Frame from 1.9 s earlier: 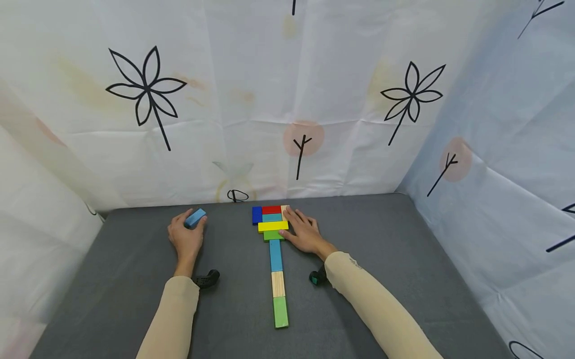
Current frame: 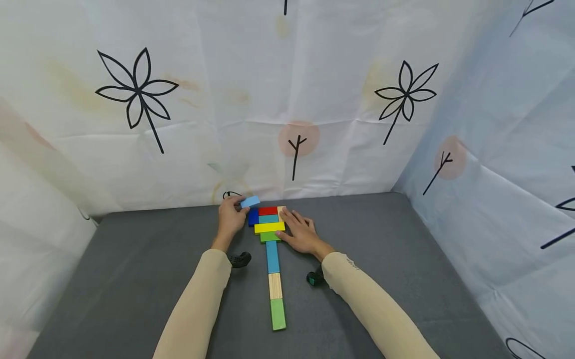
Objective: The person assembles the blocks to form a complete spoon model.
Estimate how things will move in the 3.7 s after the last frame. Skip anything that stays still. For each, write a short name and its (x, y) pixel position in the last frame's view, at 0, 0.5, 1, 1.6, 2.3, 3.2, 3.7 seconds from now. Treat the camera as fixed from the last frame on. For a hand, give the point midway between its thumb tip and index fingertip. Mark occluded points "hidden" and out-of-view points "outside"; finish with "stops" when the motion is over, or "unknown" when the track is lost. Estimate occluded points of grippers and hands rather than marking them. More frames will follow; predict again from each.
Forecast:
light blue rectangular block: (250, 201) (264, 200) stops
left hand: (245, 203) (259, 200) (262, 201) (262, 203) (252, 203) (248, 218) unknown

